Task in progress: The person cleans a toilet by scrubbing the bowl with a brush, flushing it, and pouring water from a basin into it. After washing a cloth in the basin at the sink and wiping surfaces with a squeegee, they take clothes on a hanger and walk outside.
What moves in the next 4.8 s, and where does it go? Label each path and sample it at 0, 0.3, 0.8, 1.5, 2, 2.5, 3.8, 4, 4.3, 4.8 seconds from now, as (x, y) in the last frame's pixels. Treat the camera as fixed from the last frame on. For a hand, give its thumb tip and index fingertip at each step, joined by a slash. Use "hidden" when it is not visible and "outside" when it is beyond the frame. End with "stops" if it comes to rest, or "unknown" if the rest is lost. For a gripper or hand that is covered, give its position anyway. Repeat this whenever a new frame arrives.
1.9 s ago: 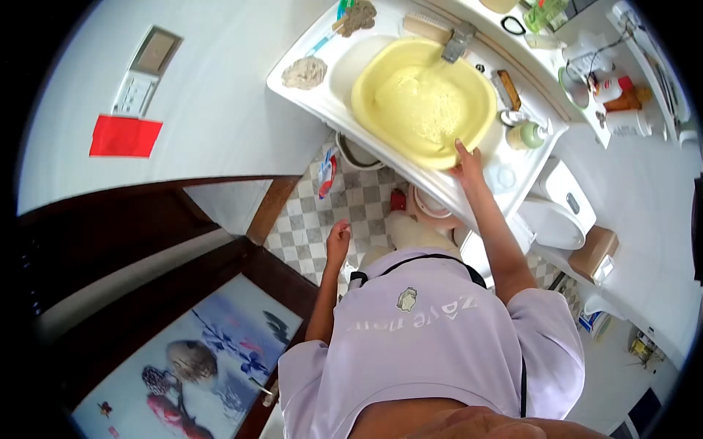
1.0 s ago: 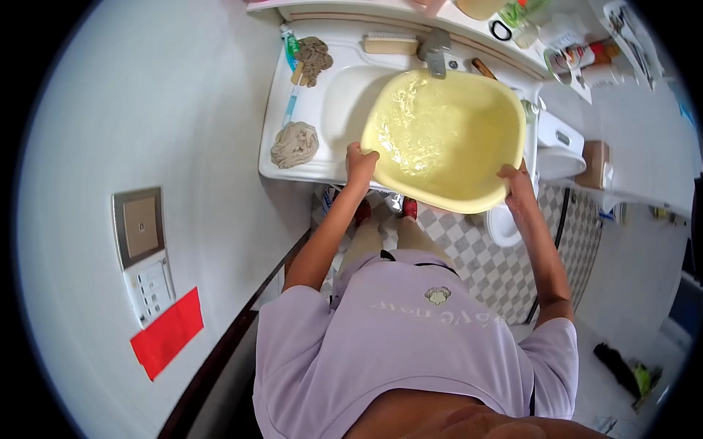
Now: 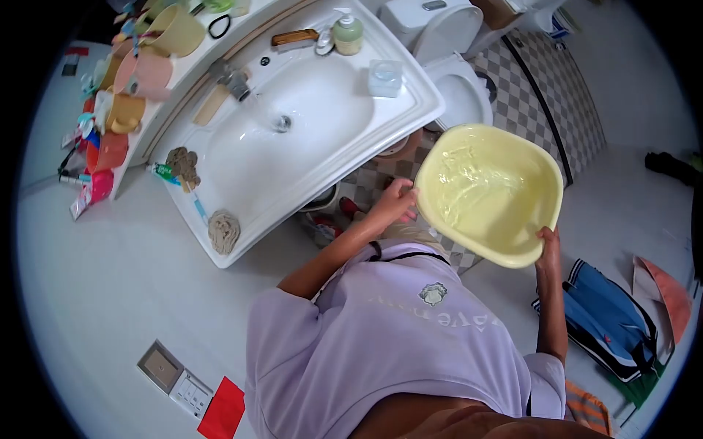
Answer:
yellow plastic basin: (489, 194) (495, 167) (514, 130) (531, 112) (392, 151) (275, 135) (284, 129) stops
left hand: (415, 192)/(411, 190) (388, 184)/(388, 178) (363, 210)/(362, 206) (334, 221)/(333, 215) (319, 223)/(317, 216) (302, 260)/(301, 256) (334, 256)/(337, 248) (348, 244)/(350, 237) (359, 231)/(358, 226) (379, 236)/(377, 231)
right hand: (540, 231)/(539, 214) (527, 190)/(529, 182) (539, 128)/(546, 127) (565, 121)/(573, 111) (513, 147)/(505, 124) (326, 117)/(327, 112) (448, 255)/(449, 256) (464, 265)/(463, 268) (482, 264)/(480, 264) (596, 378)/(589, 376)

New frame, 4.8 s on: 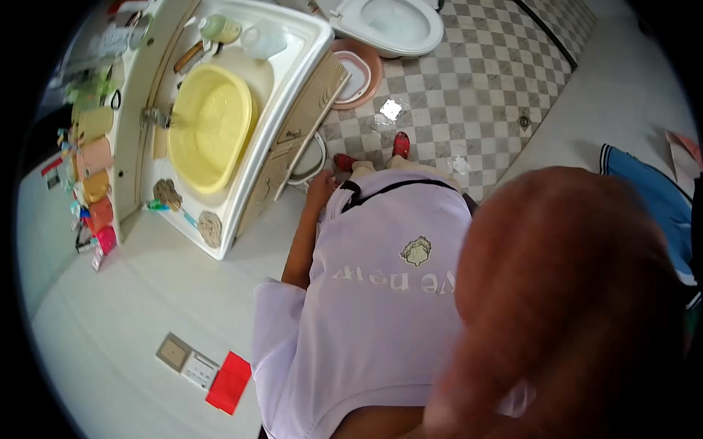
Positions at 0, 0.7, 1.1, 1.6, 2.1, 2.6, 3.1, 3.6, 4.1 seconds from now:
yellow plastic basin: (211, 128) (211, 128) (211, 128) (211, 128) (207, 131) (205, 147) (318, 116) (446, 119) (420, 138)
left hand: (333, 179)/(331, 174) (334, 198)/(331, 194) (333, 190)/(331, 188) (325, 203)/(323, 205) (314, 223)/(311, 225) (308, 218)/(309, 220) (347, 206)/(345, 195) (388, 227)/(399, 215) (380, 229)/(379, 229)

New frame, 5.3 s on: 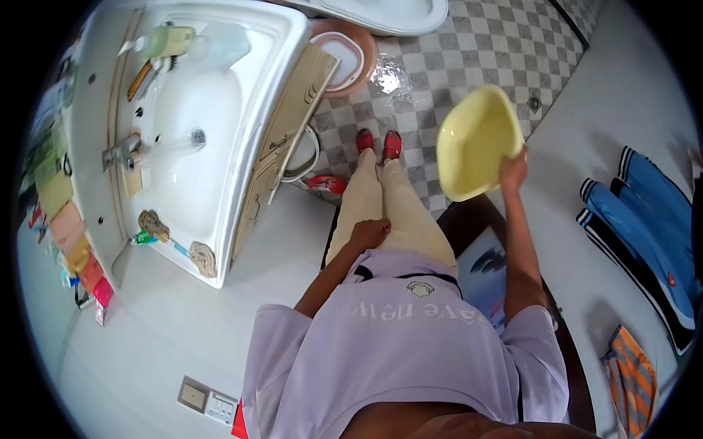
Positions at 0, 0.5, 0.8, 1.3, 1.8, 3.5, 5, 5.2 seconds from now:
yellow plastic basin: (480, 143) (322, 165) (208, 184) (186, 150) stops
left hand: (388, 231)/(386, 229) (369, 215)/(368, 211) (352, 213)/(352, 208) (340, 211)/(340, 205) (335, 205)/(336, 201) (319, 225)/(322, 224) (323, 227)/(325, 225) (320, 222)/(322, 221)
right hand: (507, 157)/(521, 144) (470, 172)/(459, 115) (194, 178)/(194, 141) (236, 146)/(246, 145) (249, 161)/(261, 157) (190, 151)/(198, 151) (179, 154)/(185, 154) (183, 189)/(188, 191)

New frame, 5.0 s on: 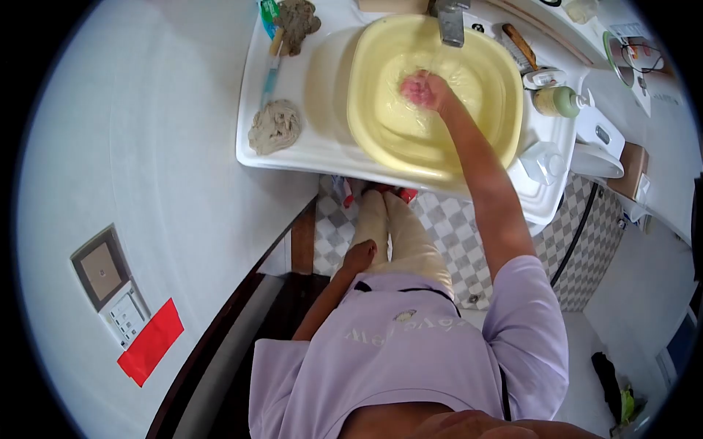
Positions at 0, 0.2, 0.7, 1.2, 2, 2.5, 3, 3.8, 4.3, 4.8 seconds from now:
dark-framed glass door: hidden hidden hidden hidden hidden hidden hidden (362, 386) (372, 392) (391, 366)
left hand: (373, 250)/(373, 249) (375, 245)/(375, 245) (385, 236)/(384, 235) (381, 234)/(381, 233) (375, 236)/(375, 235) (378, 231)/(377, 230) (387, 225)/(385, 223) (468, 304)/(466, 304) outside outside
right hand: (417, 73)/(417, 81) (409, 114)/(410, 126) (488, 193)/(480, 199) (488, 142)/(486, 142) (389, 142)/(391, 159) (466, 197)/(469, 191) (481, 278)/(480, 282) (397, 345)/(394, 344) (421, 341)/(419, 339) (487, 295)/(488, 292)

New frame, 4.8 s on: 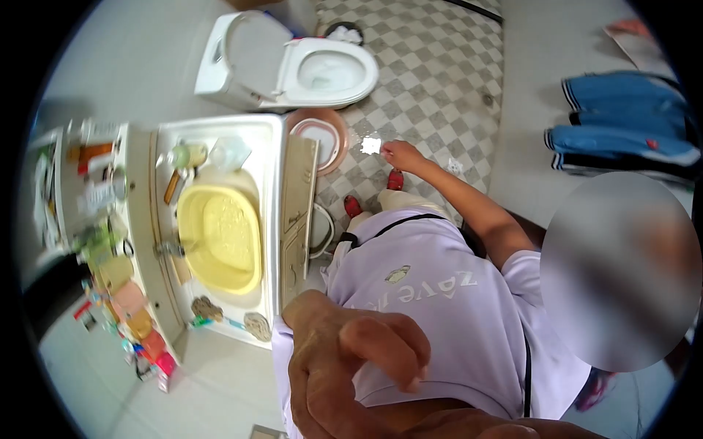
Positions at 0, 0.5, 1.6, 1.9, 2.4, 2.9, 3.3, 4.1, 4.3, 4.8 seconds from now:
yellow plastic basin: (220, 238) (222, 235) (269, 225) (349, 172) (440, 128) (462, 64) (493, 101) (286, 222) (251, 256) (220, 254)
dark-framed glass door: (610, 390) (610, 390) (610, 390) (610, 390) (610, 390) (610, 390) (610, 390) (610, 390) (610, 390) (560, 360)
left hand: (370, 354)/(387, 344) (242, 280)/(232, 289) (275, 311)/(278, 305) (323, 268)/(331, 266) (339, 211)/(342, 209) (348, 213)/(350, 213) (343, 214)/(347, 212) (312, 244)/(317, 241) (302, 261)/(306, 257) (298, 283)/(298, 278)
right hand: (385, 156)/(385, 153) (239, 207)/(249, 193) (306, 207)/(297, 180) (424, 173)/(419, 149) (470, 128)/(474, 122) (476, 59)/(483, 56) (498, 92)/(504, 87) (354, 174)/(342, 162) (278, 217)/(270, 204) (223, 234)/(224, 219)

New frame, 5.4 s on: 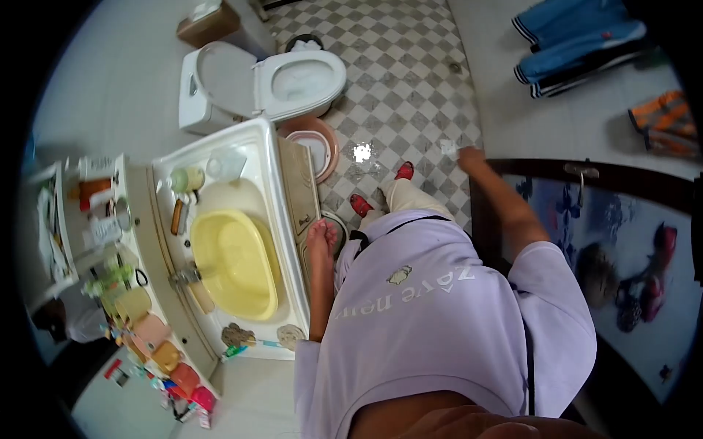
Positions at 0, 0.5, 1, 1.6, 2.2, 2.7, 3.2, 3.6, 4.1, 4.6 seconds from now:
dark-framed glass door: (599, 269) (589, 267) (591, 262) (533, 291) (525, 322) (520, 342) (504, 354) (508, 348) (530, 329) (577, 255)
long-handled floor squeegee brush: hidden hidden hidden (563, 243) (563, 243) (563, 243) (574, 247) (567, 254) (528, 192) (480, 109)
left hand: (322, 223)/(323, 220) (392, 144)/(392, 145) (427, 104)/(428, 105) (448, 61)/(449, 64) (507, 121)/(507, 124) (564, 202)/(562, 202) (612, 268)/(623, 261) (615, 274)/(617, 270) (579, 191)/(579, 188) (530, 103)/(534, 102)
right hand: (462, 160)/(463, 157) (567, 157)/(567, 160) (543, 163)/(544, 166) (473, 192)/(477, 203) (469, 253)/(462, 258) (458, 262)/(453, 266) (450, 267)/(443, 266) (448, 268)/(442, 267) (483, 233)/(468, 235) (548, 168)/(535, 176)

